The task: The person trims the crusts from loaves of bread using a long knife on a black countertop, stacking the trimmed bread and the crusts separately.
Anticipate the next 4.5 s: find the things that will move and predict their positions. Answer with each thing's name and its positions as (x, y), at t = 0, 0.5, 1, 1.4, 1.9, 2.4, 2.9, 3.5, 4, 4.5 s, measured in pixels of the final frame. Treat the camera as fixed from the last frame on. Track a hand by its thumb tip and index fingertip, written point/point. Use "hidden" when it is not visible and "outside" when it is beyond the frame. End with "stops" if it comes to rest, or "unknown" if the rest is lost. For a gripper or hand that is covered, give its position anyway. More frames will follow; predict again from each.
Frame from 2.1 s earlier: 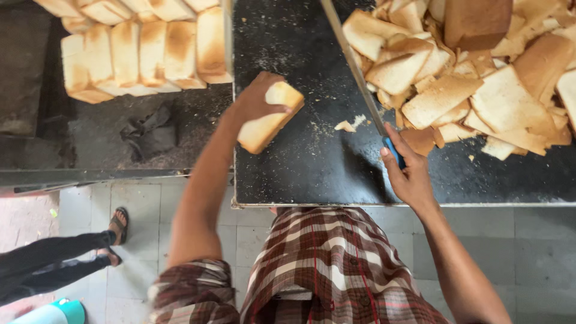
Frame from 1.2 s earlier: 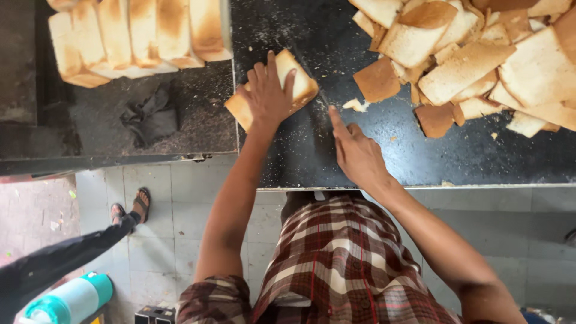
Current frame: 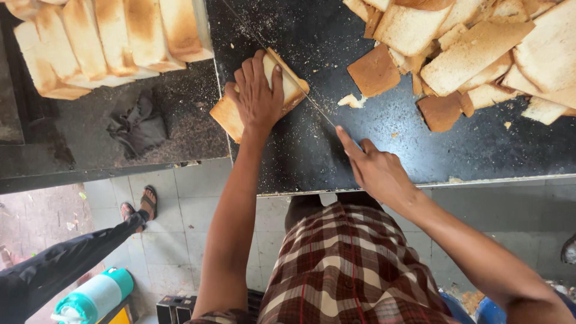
long knife with blue handle: (295, 86) (301, 88) (296, 83) (303, 90) (337, 106) (409, 46) (401, 51) (300, 54) (275, 50) (265, 35)
pale, partly trimmed bread loaf: (258, 96) (264, 91) (260, 90) (258, 90) (262, 95) (261, 103) (261, 103) (254, 83) (251, 76) (247, 75)
small square end crust: (289, 70) (289, 70) (289, 70) (289, 70) (289, 70) (343, 14) outside (315, 5) stops
left hand: (275, 67)/(260, 50) (276, 67)/(263, 51) (275, 66)/(261, 53) (276, 68)/(262, 53) (276, 67)/(265, 52) (338, 23)/outside (356, 1)/outside (257, 75)/(213, 55) (269, 54)/(244, 28) (271, 55)/(247, 29)
right hand: (353, 158)/(340, 124) (357, 157)/(341, 127) (348, 147)/(335, 116) (357, 155)/(344, 127) (390, 182)/(386, 153) (409, 125)/(424, 94) (411, 132)/(421, 103) (326, 125)/(332, 105) (312, 131)/(315, 109) (306, 134)/(309, 108)

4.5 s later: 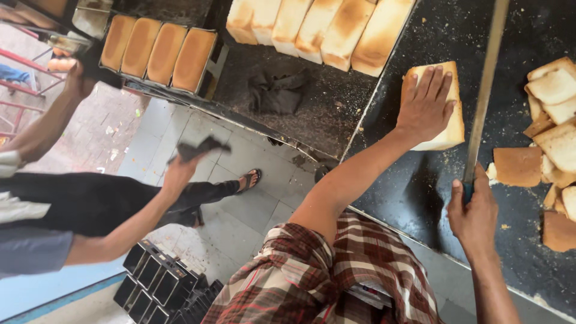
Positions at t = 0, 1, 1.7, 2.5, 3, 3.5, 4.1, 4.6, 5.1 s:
long knife with blue handle: (486, 86) (463, 105) (466, 125) (449, 105) (446, 126) (433, 149) (454, 135) (493, 120) (452, 119)
pale, partly trimmed bread loaf: (433, 105) (437, 104) (443, 105) (438, 101) (435, 100) (427, 100) (439, 109) (412, 117) (431, 121)
thin golden rectangular crust: hidden (472, 105) (472, 105) (472, 105) (472, 105) (472, 105) (472, 105) (477, 141) (495, 126)
left hand: (452, 102)/(446, 72) (441, 90)/(444, 64) (438, 91)/(442, 64) (436, 90)/(439, 65) (440, 89)/(439, 67) (438, 94)/(440, 68) (449, 98)/(449, 70) (398, 113)/(386, 82) (422, 112)/(401, 84)
right hand: (457, 181)/(473, 162) (452, 180)/(471, 153) (456, 200)/(474, 173) (442, 179)/(457, 154) (443, 198)/(458, 173) (433, 216)/(445, 191) (452, 207)/(467, 185) (465, 195)/(466, 186) (438, 211)/(455, 185)

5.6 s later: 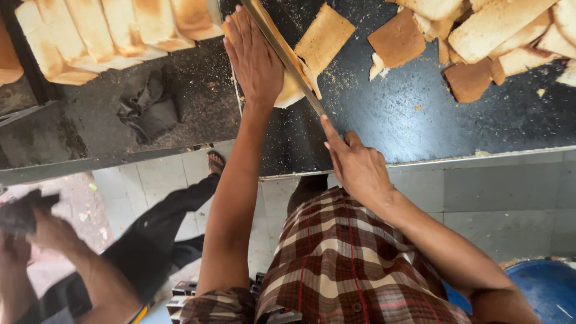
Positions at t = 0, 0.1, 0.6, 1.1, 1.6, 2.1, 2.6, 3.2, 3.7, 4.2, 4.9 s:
long knife with blue handle: (286, 59) (286, 55) (289, 63) (280, 45) (288, 58) (293, 66) (292, 66) (319, 99) (358, 57) (299, 51) (303, 48)
pale, partly trimmed bread loaf: (268, 56) (268, 56) (264, 54) (261, 55) (263, 55) (261, 55) (259, 58) (264, 61) (265, 69) (284, 53) (277, 50)
thin golden rectangular crust: (323, 39) (323, 39) (323, 39) (323, 39) (323, 39) (323, 39) (323, 39) (323, 39) (356, 32) outside outside
thick pale rectangular crust: (290, 50) (290, 50) (290, 50) (290, 50) (290, 50) (290, 50) (290, 50) (290, 50) outside stops
left hand: (266, 39)/(248, 11) (266, 39)/(252, 10) (256, 37)/(246, 9) (258, 36)/(243, 9) (260, 37)/(244, 11) (258, 33)/(244, 8) (260, 37)/(245, 13) (260, 40)/(246, 13) (255, 78)/(234, 55) (282, 52)/(259, 16) (278, 31)/outside
right hand: (329, 147)/(325, 116) (325, 144)/(323, 110) (330, 145)/(326, 113) (312, 115)/(310, 80) (327, 130)/(324, 100) (331, 141)/(327, 111) (329, 140)/(326, 110) (352, 169)/(350, 140) (363, 110)/(376, 78) (343, 134)/(340, 99) (358, 148)/(351, 111)

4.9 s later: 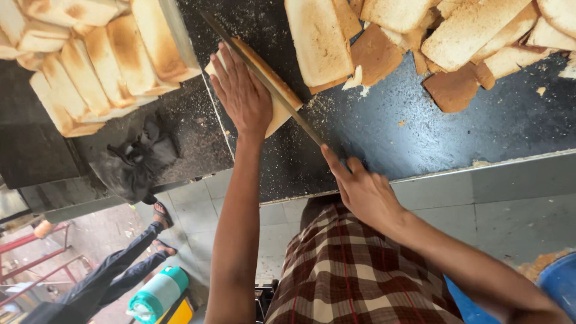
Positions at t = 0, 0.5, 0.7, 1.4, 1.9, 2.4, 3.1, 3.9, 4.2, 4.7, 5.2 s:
long knife with blue handle: (272, 88) (279, 95) (257, 69) (275, 87) (295, 73) (285, 128) (266, 91) (290, 67) (261, 113) (280, 51) (275, 69)
pale, partly trimmed bread loaf: (253, 87) (254, 89) (251, 90) (248, 92) (234, 104) (262, 89) (269, 87) (240, 108) (237, 105) (258, 123) (112, 137)
toasted rectangular crust: (268, 74) (268, 74) (268, 74) (268, 74) (304, 79) (288, 105) stops
left hand: (251, 70)/(231, 44) (250, 73)/(232, 47) (250, 72)/(230, 48) (248, 72)/(227, 49) (208, 105)/(189, 79) (255, 101)/(240, 76) (264, 101)/(238, 67) (249, 140)/(214, 120) (279, 124)/(220, 132) (243, 161)/(220, 131) (110, 179)/(81, 165)
right hand: (341, 175)/(327, 143) (348, 180)/(331, 144) (319, 147)/(306, 113) (319, 143)/(309, 115) (351, 152)/(343, 123) (362, 189)/(341, 163) (343, 150)/(322, 127) (344, 140)/(337, 114) (345, 169)/(326, 149) (343, 117)/(333, 91) (330, 153)/(330, 129)

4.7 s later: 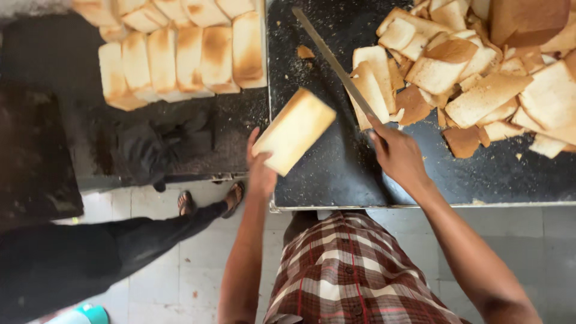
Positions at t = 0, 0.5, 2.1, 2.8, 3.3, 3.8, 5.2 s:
long knife with blue handle: (342, 76) (333, 88) (476, 149) (527, 138) (489, 147) (349, 97) (336, 128)
pale, partly trimmed bread loaf: (293, 131) (183, 97) (86, 72) stops
brown crusted bread loaf: (528, 21) (528, 21) hidden hidden (393, 72) (323, 121) (293, 118)
thick pale rectangular crust: (374, 70) (374, 70) (471, 75) hidden hidden hidden hidden
toasted rectangular crust: (367, 95) (367, 95) (482, 75) hidden hidden hidden hidden
left hand: (271, 156)/(257, 130) (163, 129)/(140, 111) (438, 93)/(448, 48) unknown
right hand: (372, 136)/(370, 114) (354, 162)/(358, 143) (446, 231)/(461, 215) (484, 207)/(508, 193) (463, 211)/(484, 190) (365, 169)/(366, 144) (353, 172)/(350, 150)

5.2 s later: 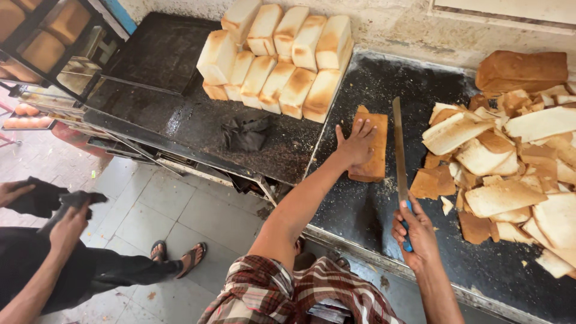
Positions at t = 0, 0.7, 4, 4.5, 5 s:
long knife with blue handle: (400, 167) (392, 156) (393, 185) (387, 169) (392, 191)
brown crusted bread loaf: (368, 146) (369, 151) hidden hidden (369, 163)
long brown-backed crust slice: hidden hidden (398, 167) (398, 167) (417, 172)
right hand: (403, 206)/(403, 190) (385, 206)/(392, 189) (391, 225)/(397, 207) (387, 210)/(390, 197) (398, 247)/(401, 233)

